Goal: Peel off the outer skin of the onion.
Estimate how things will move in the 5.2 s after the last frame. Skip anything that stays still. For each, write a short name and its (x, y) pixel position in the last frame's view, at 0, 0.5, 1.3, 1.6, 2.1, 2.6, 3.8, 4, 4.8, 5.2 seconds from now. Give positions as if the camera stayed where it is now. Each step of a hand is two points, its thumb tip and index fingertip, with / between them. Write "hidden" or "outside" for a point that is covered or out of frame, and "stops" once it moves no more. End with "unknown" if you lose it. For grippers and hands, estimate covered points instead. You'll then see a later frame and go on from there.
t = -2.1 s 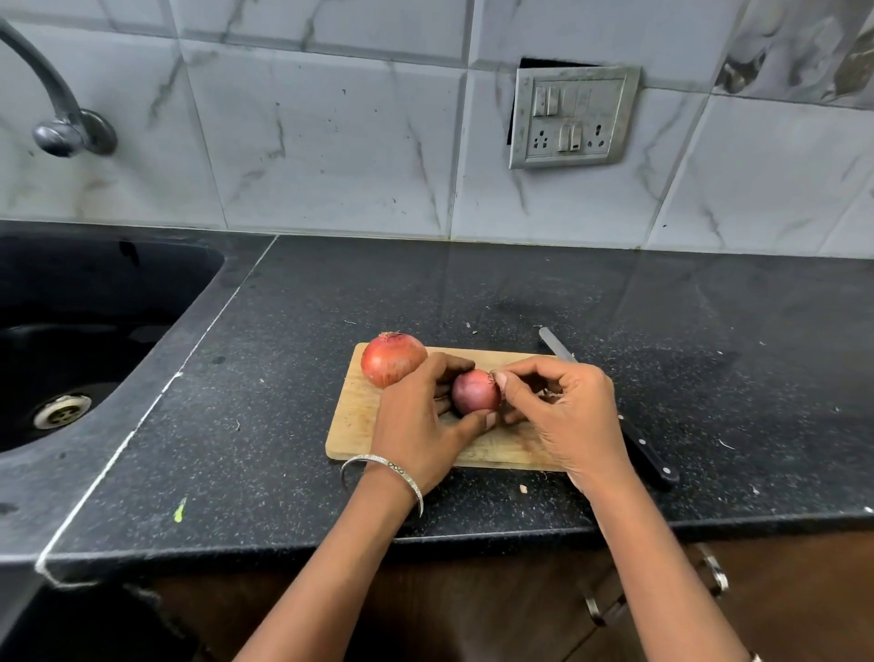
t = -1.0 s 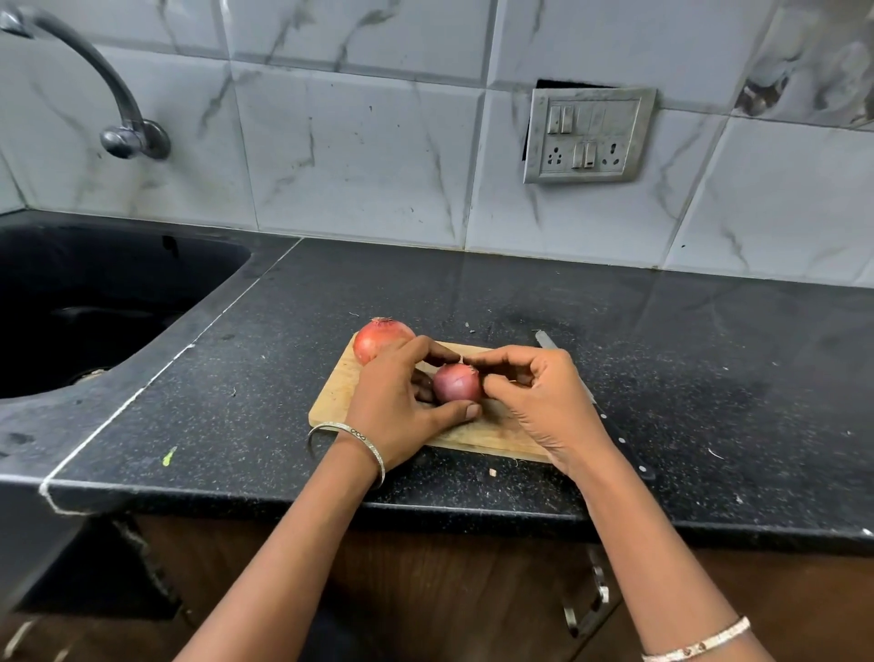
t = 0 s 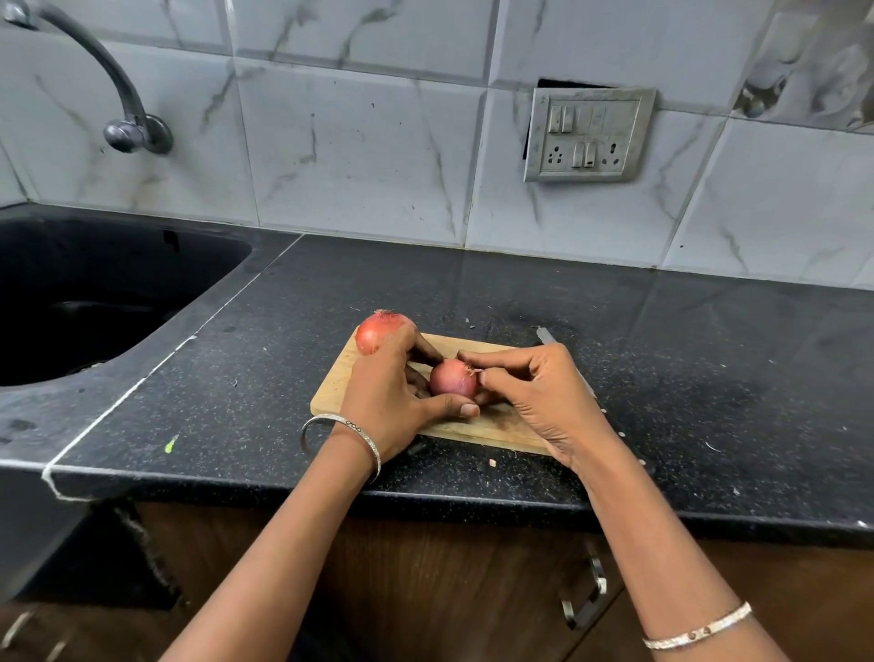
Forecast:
left hand: (482, 412)/(437, 360) (484, 417)/(451, 363) (478, 403)/(434, 361) (478, 398)/(438, 358) (473, 400)/(447, 355) (460, 391)/(446, 345) (473, 399)/(448, 360) (470, 398)/(447, 359) (453, 387)/(458, 338) (459, 400)/(444, 354)
right hand: (479, 378)/(462, 355) (470, 377)/(472, 366) (481, 368)/(479, 365) (476, 361)/(477, 353) (488, 359)/(483, 358) (462, 367)/(463, 349) (477, 372)/(472, 368) (481, 366)/(476, 369) (478, 358)/(474, 356) (464, 362)/(459, 375)

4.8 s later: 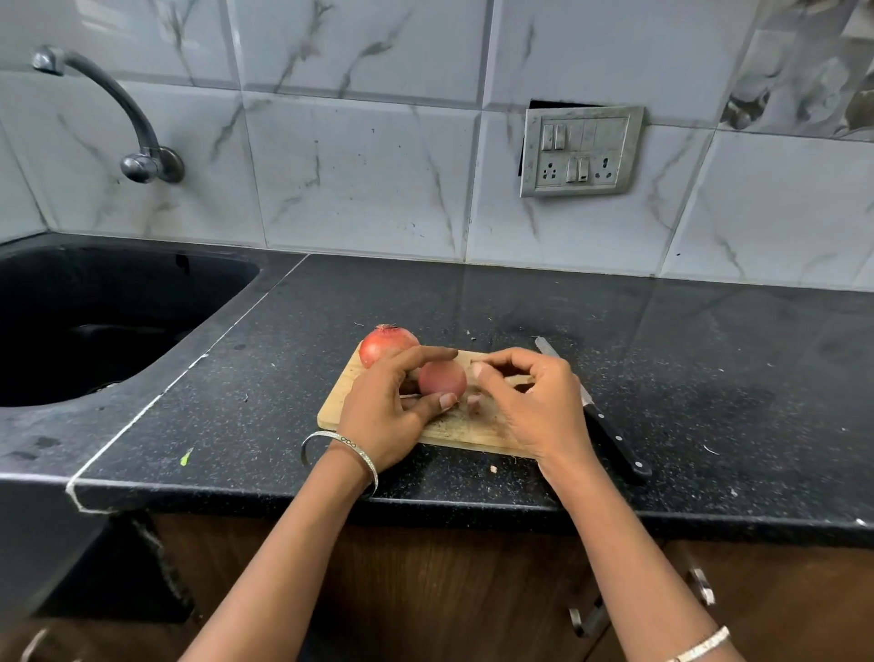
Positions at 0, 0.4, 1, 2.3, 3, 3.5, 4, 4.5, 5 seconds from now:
left hand: (454, 396)/(457, 349) (460, 409)/(445, 365) (458, 420)/(438, 375) (459, 418)/(436, 363) (450, 410)/(433, 364) (445, 415)/(436, 363) (445, 413)/(438, 361) (446, 412)/(440, 361) (439, 403)/(432, 354)
right hand: (477, 368)/(473, 366) (463, 372)/(460, 385) (470, 382)/(463, 384) (459, 385)/(454, 373) (457, 381)/(463, 383) (483, 367)/(483, 373) (453, 379)/(452, 365) (452, 384)/(450, 374) (472, 379)/(458, 366)

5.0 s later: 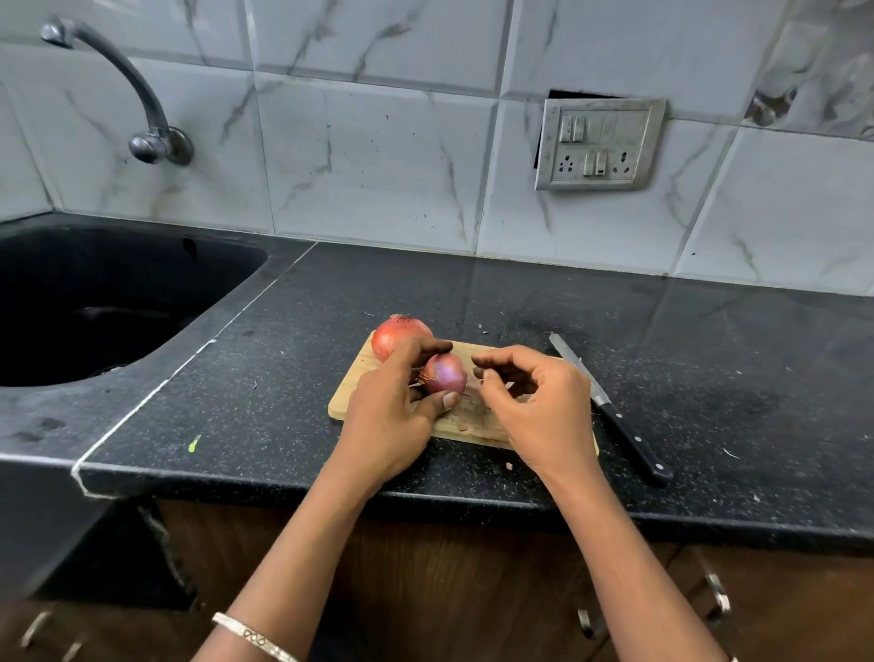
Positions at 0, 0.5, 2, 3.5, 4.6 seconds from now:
left hand: (453, 396)/(447, 346) (448, 393)/(447, 351) (450, 401)/(459, 350) (454, 405)/(448, 355) (462, 408)/(446, 367)
right hand: (487, 373)/(474, 359) (470, 376)/(464, 366) (489, 374)/(475, 368) (463, 373)/(468, 369) (474, 377)/(471, 366)

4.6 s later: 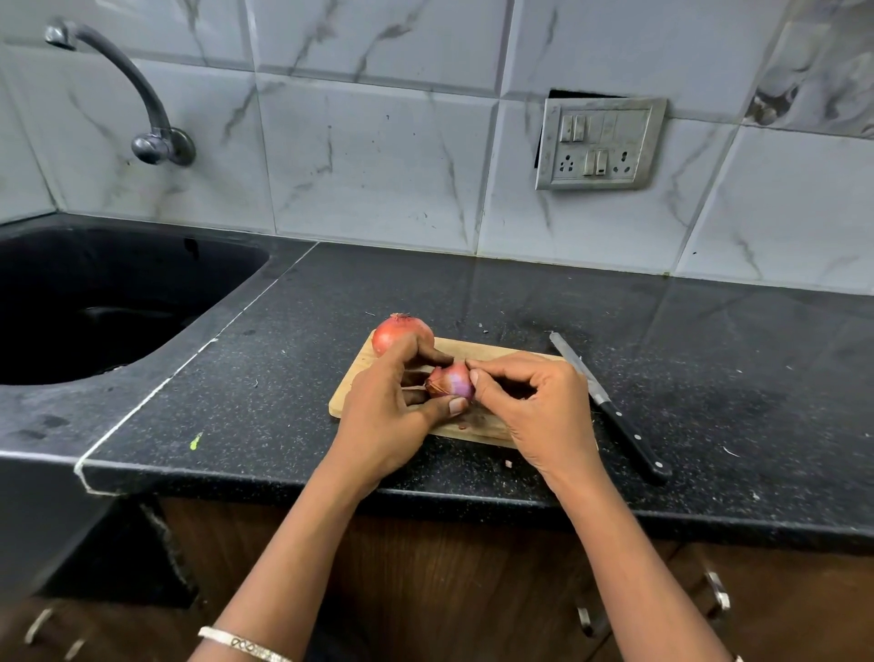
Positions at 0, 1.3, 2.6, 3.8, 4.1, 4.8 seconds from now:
right hand: (474, 375)/(471, 364) (465, 376)/(460, 362) (477, 369)/(477, 369) (477, 364)/(481, 349) (470, 373)/(466, 359) (480, 375)/(483, 378)

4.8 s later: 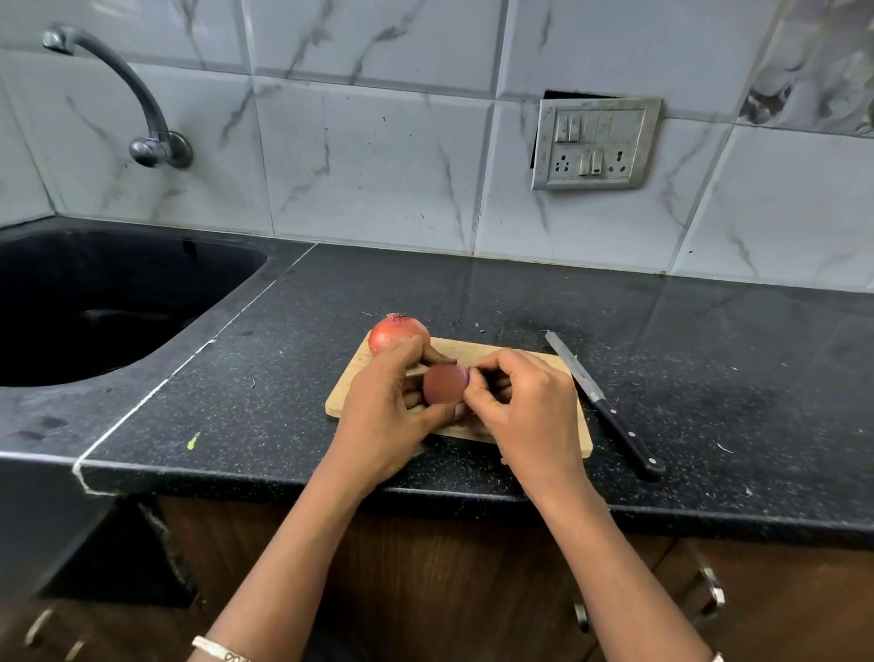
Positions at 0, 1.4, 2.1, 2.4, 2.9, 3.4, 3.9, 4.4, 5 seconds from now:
left hand: (463, 408)/(450, 367) (457, 408)/(437, 364) (452, 397)/(450, 349) (444, 401)/(445, 350) (444, 402)/(448, 352) (463, 394)/(448, 353) (462, 399)/(446, 352) (452, 411)/(436, 351) (460, 407)/(438, 363)
right hand: (475, 374)/(478, 376) (470, 376)/(462, 364) (504, 360)/(496, 345) (461, 376)/(458, 362) (474, 377)/(468, 377) (470, 377)/(464, 372) (485, 368)/(487, 351) (453, 375)/(453, 358) (459, 375)/(458, 355)

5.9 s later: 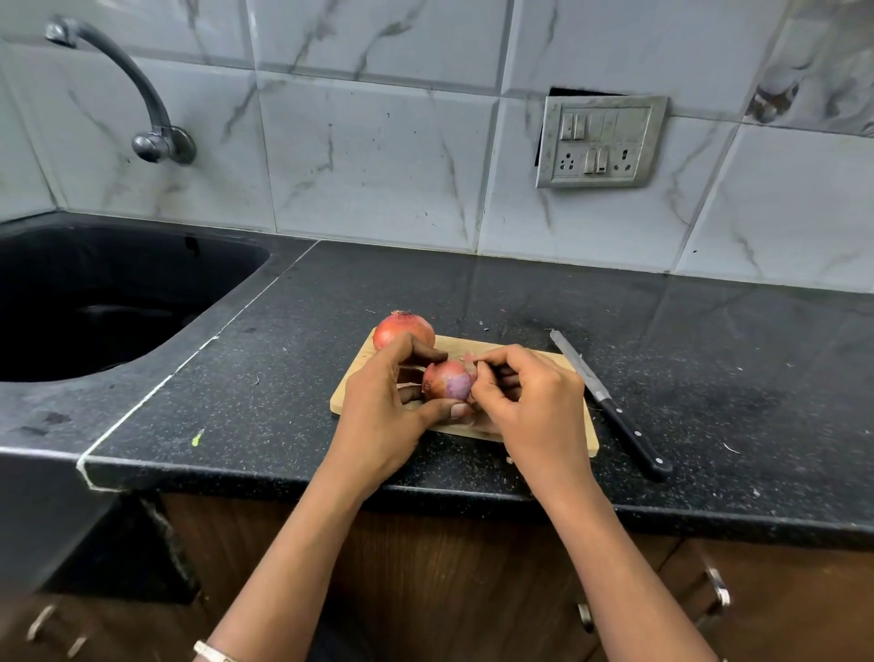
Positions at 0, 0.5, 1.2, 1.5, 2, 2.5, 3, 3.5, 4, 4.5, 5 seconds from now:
left hand: (465, 411)/(442, 363) (453, 410)/(438, 359) (464, 401)/(460, 355) (463, 401)/(459, 359) (462, 399)/(458, 366) (466, 413)/(453, 362) (458, 410)/(447, 360) (460, 410)/(453, 369) stops
right hand: (482, 367)/(481, 366) (503, 362)/(495, 367) (465, 371)/(465, 352) (465, 372)/(466, 352) (469, 379)/(476, 364) (494, 362)/(496, 367) (516, 366)/(512, 344) (462, 372)/(464, 361) (471, 375)/(469, 363) (471, 372)/(474, 363) (488, 363)/(485, 366)

